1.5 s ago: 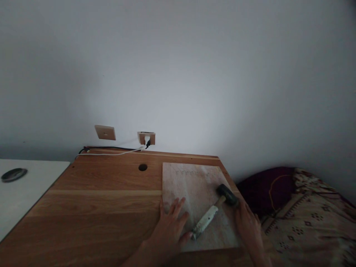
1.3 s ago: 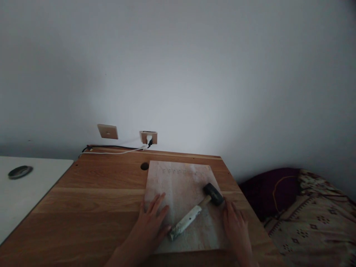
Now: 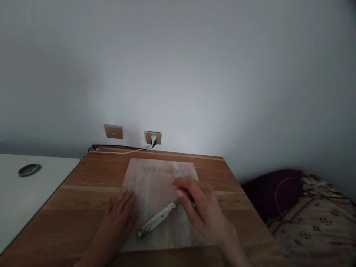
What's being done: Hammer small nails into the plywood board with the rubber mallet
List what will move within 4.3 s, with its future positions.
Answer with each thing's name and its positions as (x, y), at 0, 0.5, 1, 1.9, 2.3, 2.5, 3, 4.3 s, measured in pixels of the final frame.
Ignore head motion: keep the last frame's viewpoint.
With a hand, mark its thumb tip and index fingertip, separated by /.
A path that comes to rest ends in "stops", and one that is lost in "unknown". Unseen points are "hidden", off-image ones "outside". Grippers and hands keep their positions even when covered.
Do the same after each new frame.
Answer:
left hand: (134, 215)/(136, 200) (136, 207)/(137, 196) (141, 183)/(140, 174) (149, 161)/(149, 162) (150, 160)/(149, 161) (150, 159)/(149, 161) (150, 159)/(149, 159) (150, 156)/(148, 162)
right hand: (178, 196)/(170, 189) (203, 193)/(200, 190) (200, 170)/(199, 167) (178, 160)/(176, 155) (175, 162)/(172, 157) (175, 162)/(172, 157) (179, 161)/(175, 156) (174, 162)/(171, 158)

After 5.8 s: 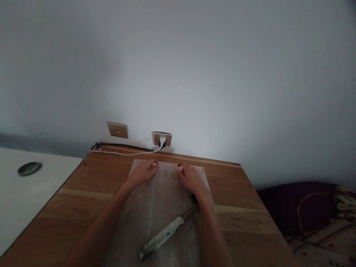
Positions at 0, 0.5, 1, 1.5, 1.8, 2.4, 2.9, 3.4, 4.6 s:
bunch of small nails: (156, 170) (153, 171) (152, 164) (149, 159) (152, 163) (160, 171) (158, 170) (156, 169) (164, 175)
few small nails: (180, 172) (180, 172) (181, 172) (184, 168) (201, 160) (184, 165) (180, 169) (176, 170) (193, 168)
left hand: (159, 166)/(158, 168) (152, 173)/(159, 168) (155, 165)/(158, 166) (148, 154)/(148, 152) (154, 157)/(154, 157) (160, 174)/(162, 173) (159, 172)/(159, 174) (161, 162)/(159, 167) (164, 164)/(167, 162)
right hand: (179, 172)/(177, 167) (178, 174)/(177, 172) (181, 174)/(178, 174) (179, 167)/(178, 167) (203, 155)/(206, 155) (184, 157)/(183, 160) (174, 166)/(174, 170) (173, 169)/(175, 171) (195, 154)/(188, 166)

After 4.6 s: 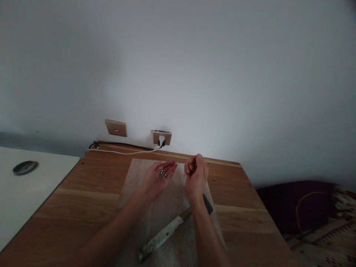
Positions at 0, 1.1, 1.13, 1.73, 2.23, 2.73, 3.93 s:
plywood board: (164, 206) (164, 206) (164, 206) (164, 206) (164, 206) (163, 209) (146, 207)
bunch of small nails: (163, 174) (166, 180) (166, 180) (161, 185) (157, 189) stops
left hand: (163, 164)/(166, 161) (172, 182)/(167, 187) (172, 182)/(167, 187) (160, 183)/(165, 173) unknown
right hand: (195, 153)/(188, 165) (198, 154)/(183, 161) (198, 154)/(183, 161) (200, 154)/(184, 162) (218, 156)/(200, 162) (237, 173)/(211, 179) (200, 236)/(196, 227)

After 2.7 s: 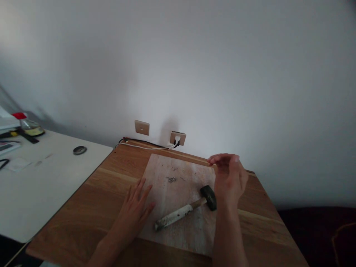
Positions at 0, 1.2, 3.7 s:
plywood board: (176, 198) (161, 194) (169, 198)
left hand: (151, 202)/(153, 187) (112, 190)/(118, 188) (133, 196)/(130, 187)
right hand: (237, 156)/(218, 161) (207, 223)/(204, 219) unknown

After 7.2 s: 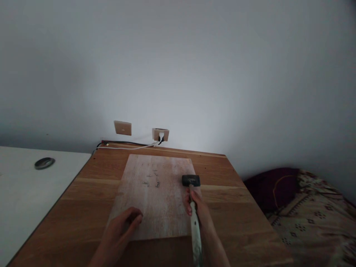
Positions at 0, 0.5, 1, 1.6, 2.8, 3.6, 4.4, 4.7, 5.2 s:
rubber mallet with white handle: (194, 209) (194, 207) (190, 212) (180, 215) (199, 215) stops
small nail: hidden hidden hidden hidden (176, 165) (181, 166) (181, 170) (180, 165) (184, 170)
left hand: (141, 215)/(142, 222) (161, 197)/(162, 198) (152, 161)/(164, 164) (158, 160)/(176, 168) (174, 166)/(178, 166) (180, 167)/(186, 164) (181, 169)/(181, 166) (178, 166)/(183, 164) (185, 170)/(186, 170)
right hand: (191, 189)/(187, 195) (185, 190)/(187, 192) (185, 192)/(177, 198) (175, 198)/(167, 207) (197, 194)/(191, 195) (198, 195)/(191, 196) (193, 194)/(190, 198) stops

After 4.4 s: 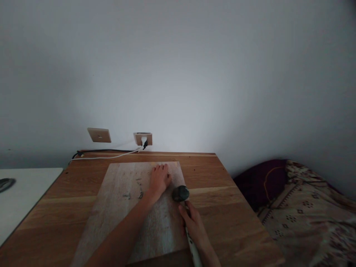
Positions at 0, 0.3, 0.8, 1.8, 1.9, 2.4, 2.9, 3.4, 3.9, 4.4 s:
rubber mallet with white handle: (187, 222) (187, 222) (187, 222) (187, 221) (187, 221) (182, 190) (181, 191) (180, 194) stops
small nail: (169, 176) (167, 171) (171, 176) (168, 172) (169, 173) (168, 168) stops
right hand: (179, 204)/(177, 207) (179, 204)/(177, 205) (179, 204)/(177, 207) (180, 204)/(177, 205) (179, 204)/(178, 205) (180, 168)/(177, 170) (179, 171)/(174, 170) (176, 174)/(172, 175) stops

